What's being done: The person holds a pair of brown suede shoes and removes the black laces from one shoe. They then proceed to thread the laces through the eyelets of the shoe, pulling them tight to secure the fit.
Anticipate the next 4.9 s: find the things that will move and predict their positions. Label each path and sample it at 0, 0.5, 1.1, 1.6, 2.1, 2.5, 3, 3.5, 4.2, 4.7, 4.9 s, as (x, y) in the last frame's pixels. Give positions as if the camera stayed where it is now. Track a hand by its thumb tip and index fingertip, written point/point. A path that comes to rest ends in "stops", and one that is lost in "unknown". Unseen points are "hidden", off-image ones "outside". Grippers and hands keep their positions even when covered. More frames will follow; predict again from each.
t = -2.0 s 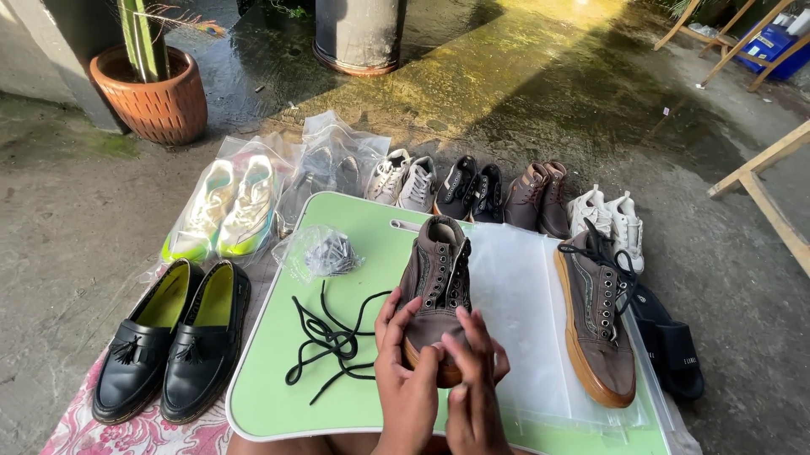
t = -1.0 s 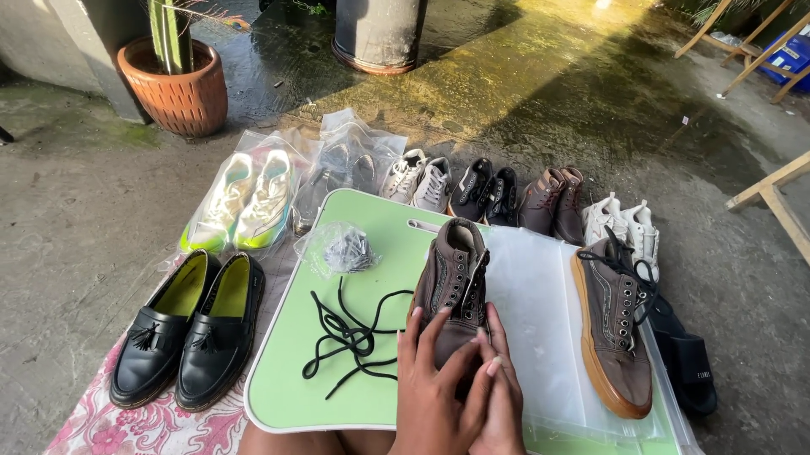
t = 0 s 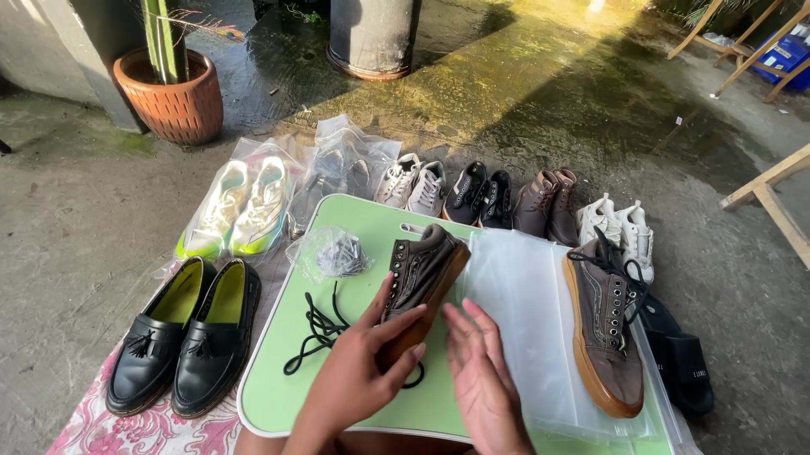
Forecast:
unlaced brown suede sneaker: (418, 293) (474, 339) (449, 343) (448, 332) (449, 333) (444, 344) stops
left hand: (419, 352)/(424, 310) (398, 401)/(438, 377) (488, 370)/(489, 318) (424, 321)/(414, 282) (418, 324)/(414, 288) (451, 375)/(460, 321) (424, 347)/(391, 301) (406, 339)/(390, 298) (473, 365)/(473, 333) (410, 331)/(396, 291) (385, 324)/(375, 285)
right hand: (478, 345)/(467, 301) (524, 339)/(526, 329) (499, 351)/(513, 352) (472, 341)/(508, 303) (523, 331)/(527, 305) (513, 333)/(514, 316) (517, 338)/(511, 324) (415, 374)/(414, 325) (522, 350)/(550, 311) stops

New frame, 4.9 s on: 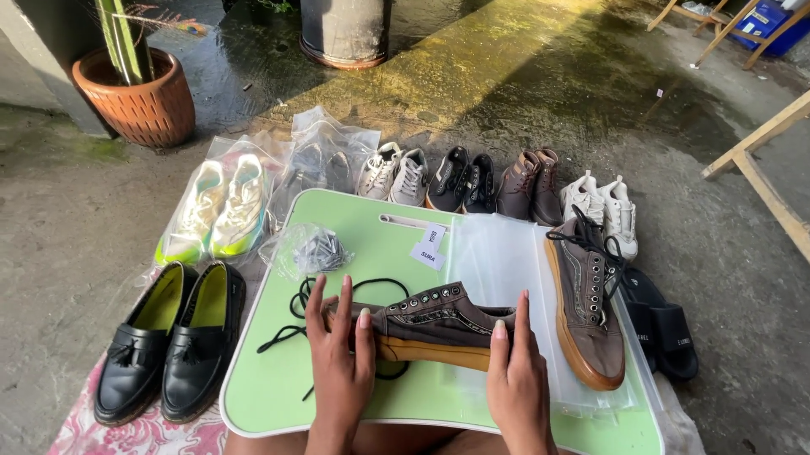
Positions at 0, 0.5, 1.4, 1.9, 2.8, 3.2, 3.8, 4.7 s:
unlaced brown suede sneaker: (424, 329) (426, 329) (426, 329) (421, 328) (466, 361) (460, 380) (444, 384) (454, 381)
left hand: (361, 319)/(347, 281) (358, 329)/(348, 289) (363, 324)/(352, 288) (519, 388)/(497, 324) (515, 415)/(503, 375) (472, 367)/(462, 365) (476, 386)/(450, 373) (456, 416)/(462, 401)
right hand: (500, 331)/(525, 292) (366, 375)/(363, 328) (490, 322)/(499, 329) (515, 327)/(511, 306) (545, 408)/(499, 370) (498, 378)/(475, 358) (521, 393)/(470, 364) (520, 380)/(485, 328)

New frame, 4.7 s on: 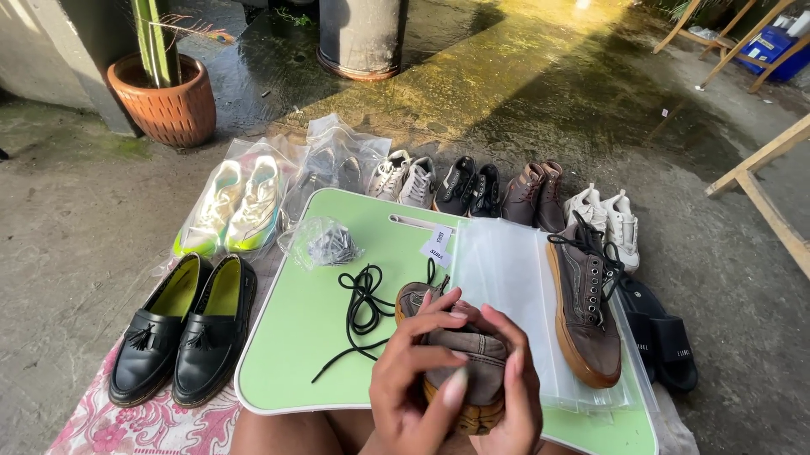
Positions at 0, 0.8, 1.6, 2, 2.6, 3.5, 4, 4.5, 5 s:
unlaced brown suede sneaker: (456, 354) (430, 326) (413, 328) (409, 324) (409, 329) (407, 319) (416, 323) stops
left hand: (457, 377)/(463, 366) (393, 332)/(397, 332) (375, 346)/(384, 311) (376, 348)/(380, 306) (376, 339)/(374, 288) (376, 312)/(362, 266) (373, 310)/(356, 262) (374, 302)/(333, 255) (384, 312)/(354, 267)
right hand: (516, 359)/(485, 313) (459, 358)/(461, 295) (388, 370)/(424, 303) (388, 374)/(415, 294) (412, 312)/(443, 294) (386, 337)/(391, 298) (437, 382)/(435, 339) (421, 358)/(456, 314) (424, 351)/(451, 320)

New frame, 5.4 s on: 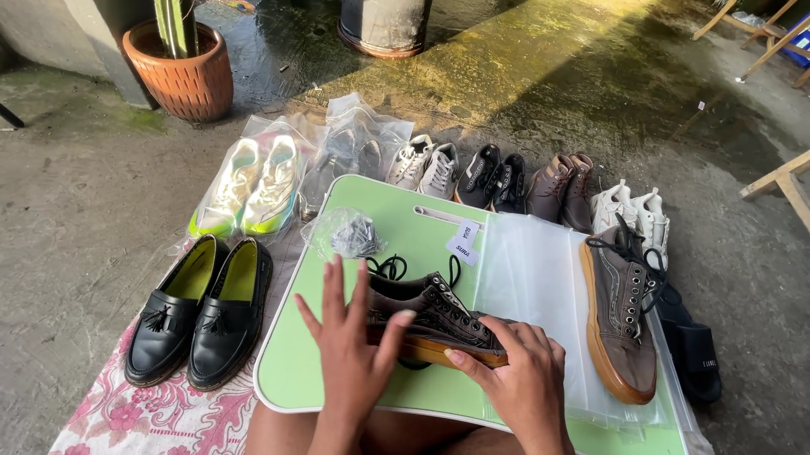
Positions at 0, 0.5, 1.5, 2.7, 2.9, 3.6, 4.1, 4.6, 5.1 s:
unlaced brown suede sneaker: (443, 325) (440, 321) (435, 341) (474, 307) (451, 306) (442, 309) stops
left hand: (408, 314)/(366, 262) (432, 333)/(389, 267) (409, 330)/(384, 334) (410, 299)/(400, 302) (432, 300)/(415, 263) (433, 282)/(438, 261) (419, 288)/(423, 248) (416, 298)/(440, 265) (435, 291)/(436, 286)
right hand: (453, 355)/(479, 323) (451, 359)/(469, 327) (462, 345)/(462, 308) (509, 304)/(499, 285) (477, 305)/(469, 323) (463, 320)/(472, 258) (436, 277)/(434, 235) (469, 293)/(475, 260) (462, 296)/(474, 252)

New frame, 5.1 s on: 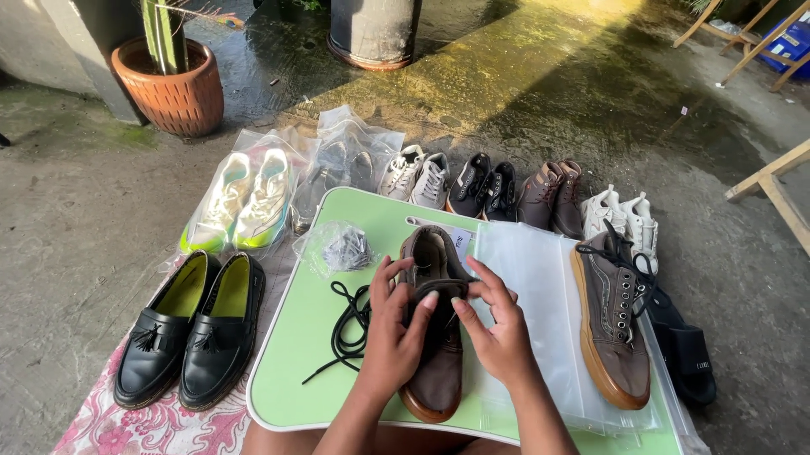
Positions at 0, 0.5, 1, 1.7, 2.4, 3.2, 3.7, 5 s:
unlaced brown suede sneaker: (435, 322) (435, 318) (420, 309) (426, 305) (433, 316) (436, 308) stops
left hand: (430, 300)/(431, 295) (425, 296)/(424, 310) (505, 337)/(462, 278) (533, 378)/(465, 305) (500, 308)/(486, 259) (428, 273)/(415, 244) (433, 276)/(416, 241) (430, 297)/(441, 273)
right hand: (457, 305)/(469, 261) (452, 293)/(464, 300) (464, 300)/(468, 297) (474, 302)/(475, 302) (503, 311)/(460, 283) (417, 364)/(442, 296) (399, 370)/(446, 301) (400, 364)/(424, 300)

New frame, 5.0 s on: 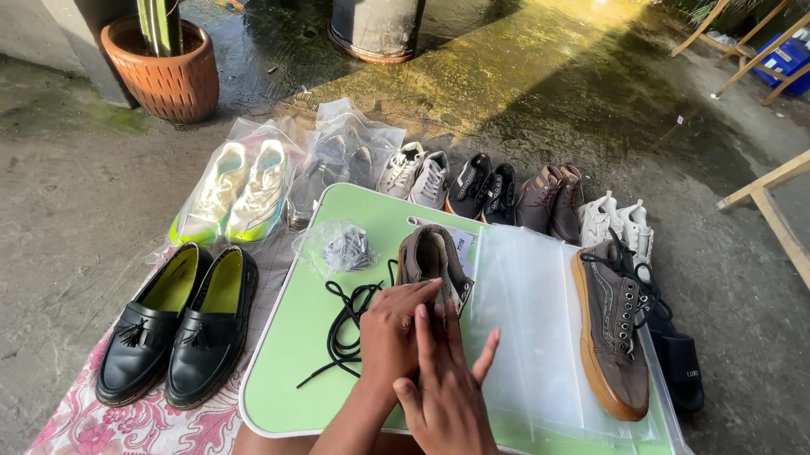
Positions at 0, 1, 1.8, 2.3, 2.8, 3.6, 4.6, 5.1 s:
left hand: (429, 306)/(440, 282) (436, 291)/(440, 277) (444, 297)/(450, 282) (448, 302)/(451, 272) (450, 300)/(437, 267) (427, 292)/(429, 271) (454, 306)/(441, 256) (457, 304)/(443, 255)
right hand: (397, 378)/(423, 310) (414, 386)/(444, 320) (446, 373)/(471, 331) (430, 333)/(444, 257) (445, 310)/(454, 282) (460, 298)/(478, 262) (468, 289)/(459, 272) (461, 283)/(465, 270)

